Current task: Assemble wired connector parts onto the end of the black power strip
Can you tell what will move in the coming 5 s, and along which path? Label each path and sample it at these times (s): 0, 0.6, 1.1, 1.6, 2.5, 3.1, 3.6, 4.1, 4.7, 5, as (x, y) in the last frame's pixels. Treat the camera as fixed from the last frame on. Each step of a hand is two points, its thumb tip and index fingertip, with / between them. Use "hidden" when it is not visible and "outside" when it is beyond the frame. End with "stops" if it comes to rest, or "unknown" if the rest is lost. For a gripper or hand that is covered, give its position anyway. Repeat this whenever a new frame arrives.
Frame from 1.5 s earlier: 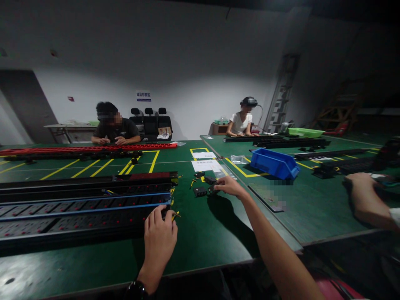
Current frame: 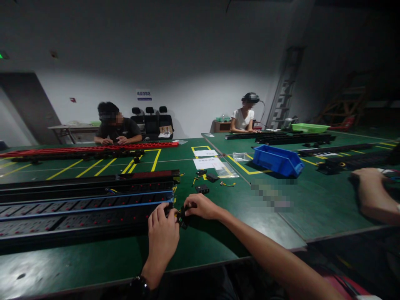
yellow-green jumper wire: (227, 184) (227, 184) (227, 184) (227, 184) (227, 184) (227, 184) (227, 184) (223, 181) (221, 178) (218, 181)
right hand: (185, 215)/(184, 210) (184, 213)/(184, 211) (184, 212)/(182, 209) (183, 212)/(182, 208) (183, 213)/(180, 209) (184, 212)/(180, 210) (187, 211)/(182, 207) (226, 182)/(223, 179) (222, 177)/(220, 178) (220, 182)/(218, 184)

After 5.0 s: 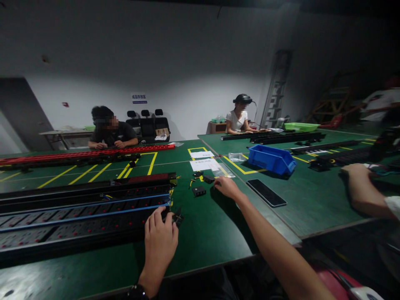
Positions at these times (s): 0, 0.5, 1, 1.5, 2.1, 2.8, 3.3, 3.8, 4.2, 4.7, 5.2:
yellow-green jumper wire: (214, 182) (211, 182) (210, 182) (207, 181) (205, 180) (206, 183) (206, 186) (198, 191) (183, 198) (186, 195) (174, 190)
left hand: (171, 222)/(172, 216) (171, 223)/(172, 215) (171, 223)/(172, 215) (171, 222)/(171, 212) (171, 223)/(172, 211) (171, 223)/(173, 213) (171, 223)/(172, 214) (174, 221)/(172, 208) (182, 204)/(183, 200) (183, 201)/(184, 204) (170, 190)/(170, 189)
right hand: (217, 184)/(214, 185) (213, 181)/(210, 180) (212, 181)/(208, 180) (208, 182)/(205, 180) (201, 180)/(199, 177) unknown

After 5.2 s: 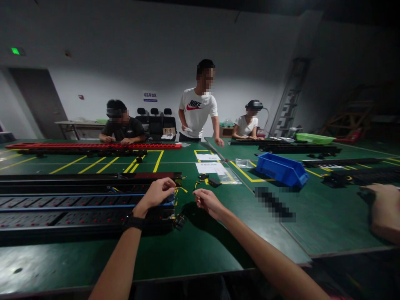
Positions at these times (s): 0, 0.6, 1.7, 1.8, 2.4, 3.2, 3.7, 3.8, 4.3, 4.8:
yellow-green jumper wire: (181, 189) (175, 194) (175, 193) (175, 193) (175, 194) (176, 195) stops
left hand: (176, 188)/(176, 188) (175, 193)/(173, 193) (172, 197)/(174, 197) (173, 198)/(175, 198) (175, 198)/(175, 196) (177, 198)/(176, 196) (179, 196)/(177, 196) (178, 193)/(176, 195) (177, 190)/(175, 197) (178, 196)/(177, 200)

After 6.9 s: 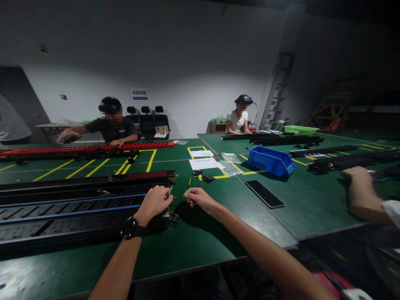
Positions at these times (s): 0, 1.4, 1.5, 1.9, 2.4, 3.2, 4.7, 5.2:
black connector block: hidden hidden hidden hidden hidden (199, 191) (177, 200) (176, 202)
right hand: (183, 196)/(185, 198) (183, 197)/(186, 199) (183, 197)/(186, 199) (183, 197)/(185, 199) (183, 197)/(185, 199) (202, 178)/(202, 184) (179, 205)/(174, 197) (176, 205)/(175, 200)

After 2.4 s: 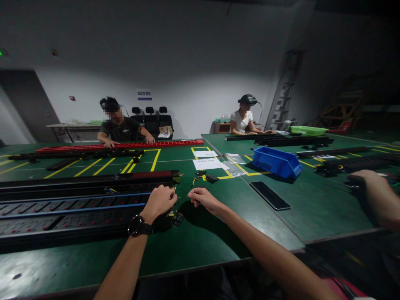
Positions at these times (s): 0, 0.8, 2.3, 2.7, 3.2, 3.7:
black connector block: hidden (203, 191) (181, 199) (180, 201) stops
right hand: (187, 196)/(189, 198) (206, 178)/(206, 184) (183, 205)/(178, 196) (180, 204)/(179, 199) (187, 192)/(188, 198) (233, 189)/(236, 192)

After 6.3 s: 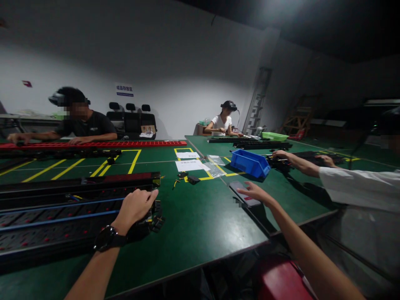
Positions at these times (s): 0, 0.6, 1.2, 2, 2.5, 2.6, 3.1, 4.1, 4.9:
right hand: (237, 191)/(242, 183) (237, 193)/(243, 183) (237, 194)/(243, 182) (237, 194)/(244, 185) (236, 193)/(243, 183) (236, 192)/(243, 182) (196, 182)/(197, 177) (198, 177)/(200, 172) (195, 186)/(193, 185)

